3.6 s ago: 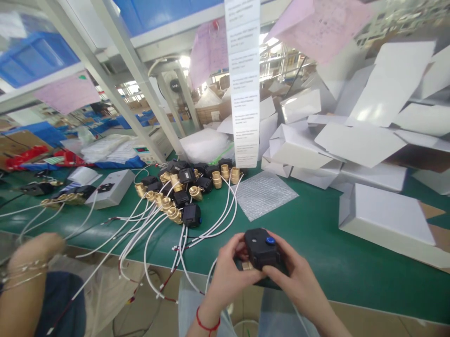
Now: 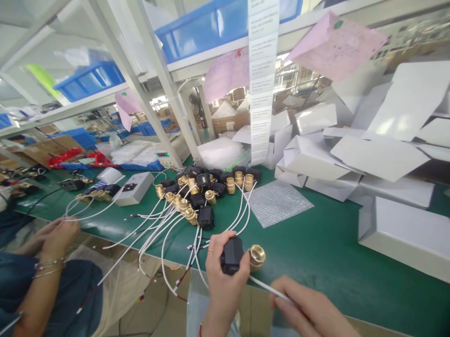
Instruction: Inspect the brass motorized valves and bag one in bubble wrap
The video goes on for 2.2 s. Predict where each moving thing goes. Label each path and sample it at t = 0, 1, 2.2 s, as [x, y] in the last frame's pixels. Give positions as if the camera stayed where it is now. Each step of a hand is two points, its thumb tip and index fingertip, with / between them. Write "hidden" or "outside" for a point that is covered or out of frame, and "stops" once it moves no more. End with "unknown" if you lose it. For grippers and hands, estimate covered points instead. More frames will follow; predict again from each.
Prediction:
brass valve with black motor housing and white cable: [240, 256] [244, 261] [250, 257]
left hand: [242, 252]/[236, 238] [228, 240]/[231, 237] [243, 245]/[235, 243]

